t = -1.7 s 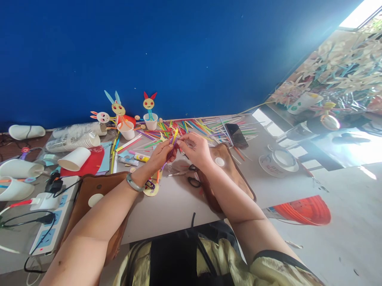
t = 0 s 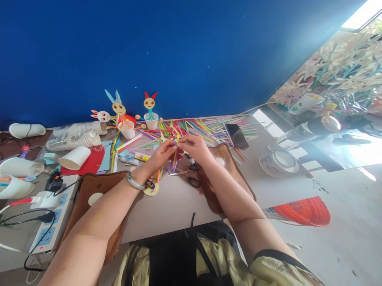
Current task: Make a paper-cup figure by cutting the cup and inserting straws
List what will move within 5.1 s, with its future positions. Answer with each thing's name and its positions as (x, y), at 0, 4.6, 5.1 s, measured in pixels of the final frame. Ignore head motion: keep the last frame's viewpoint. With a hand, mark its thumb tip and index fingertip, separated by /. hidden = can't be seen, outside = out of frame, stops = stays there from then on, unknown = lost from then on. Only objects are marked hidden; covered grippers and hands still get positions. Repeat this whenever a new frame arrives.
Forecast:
bundle of purple and yellow straws: (175, 153) (164, 162) (166, 163)
left hand: (180, 146)/(177, 148) (169, 154)/(168, 158) (170, 155)/(168, 158)
right hand: (177, 144)/(177, 145) (169, 148)/(167, 153) (170, 152)/(169, 151)

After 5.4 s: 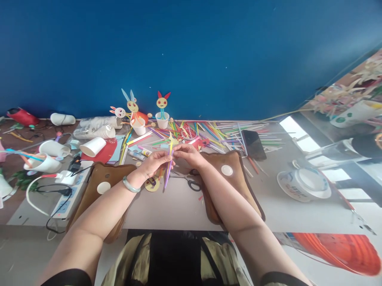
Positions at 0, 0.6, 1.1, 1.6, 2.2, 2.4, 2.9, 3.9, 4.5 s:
left hand: (173, 156)/(171, 159) (173, 159)/(173, 162) (175, 159)/(171, 154) (169, 151)/(169, 154) (170, 151)/(170, 153) (171, 152)/(170, 151) (172, 155)/(169, 153) (170, 154)/(167, 154) (168, 154)/(164, 154)
right hand: (173, 153)/(172, 151) (174, 158)/(171, 156) (171, 154)/(174, 153) (170, 154)/(171, 145) (174, 153)/(173, 145) (174, 151)/(174, 146) (172, 153)/(172, 152) (165, 161)/(168, 150) (165, 164)/(166, 149)

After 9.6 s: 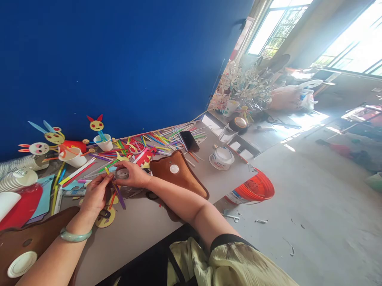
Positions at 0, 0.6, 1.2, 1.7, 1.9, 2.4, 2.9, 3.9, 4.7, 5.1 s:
bundle of purple and yellow straws: (116, 188) (116, 188) (114, 186) (114, 184) (112, 182) (113, 181) (111, 183) (106, 183) stops
left hand: (114, 174)/(111, 175) (113, 174)/(111, 175) (112, 173)/(110, 174) (111, 172)/(111, 174) (105, 169)/(110, 172) (114, 174)/(114, 171) (115, 173)/(112, 169) (108, 170)/(108, 172) stops
right hand: (113, 183)/(113, 166) (113, 182)/(113, 165) (115, 183)/(114, 165) (117, 176)/(119, 161) (118, 173)/(121, 160) (119, 171)/(121, 158) (117, 173)/(120, 161) (115, 177)/(119, 171) (118, 170)/(127, 170) (119, 169)/(128, 169)

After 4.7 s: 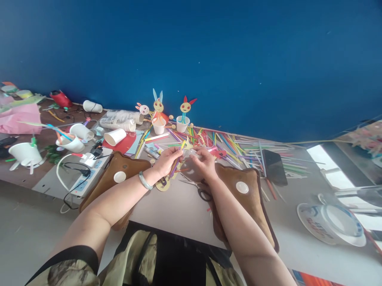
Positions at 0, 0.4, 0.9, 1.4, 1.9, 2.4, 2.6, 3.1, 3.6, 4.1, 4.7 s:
roll of clear tape: (189, 154) (190, 156) hidden hidden hidden hidden hidden hidden (197, 159) (195, 155) (193, 156)
right hand: (190, 155)/(195, 159) (191, 155)/(197, 159) (190, 155)/(188, 151) (189, 154)/(187, 152) (188, 155)/(188, 154) (187, 156)/(188, 152) (187, 157)/(188, 151) (187, 158)/(188, 151) (185, 158)/(193, 150) (190, 156)/(192, 155) (192, 158)/(190, 155)

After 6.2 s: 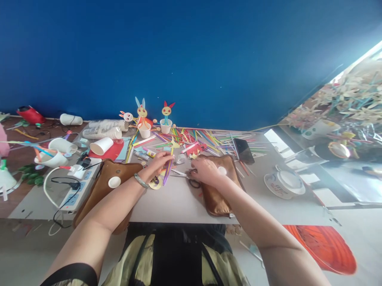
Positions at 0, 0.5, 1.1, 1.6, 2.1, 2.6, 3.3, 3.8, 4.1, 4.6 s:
black-handled scissors: (189, 177) (188, 176) (188, 175) (196, 171) (185, 176) (179, 173) (182, 174) (182, 173) (180, 170) (178, 168)
right hand: (193, 172)/(192, 167) (196, 184)/(195, 181) (196, 180)/(195, 180) (202, 181)/(206, 178) (183, 174)/(185, 185) (177, 169)/(177, 180) (179, 169)/(179, 179) (179, 169)/(180, 179) (179, 166)/(177, 176) (177, 164)/(175, 173)

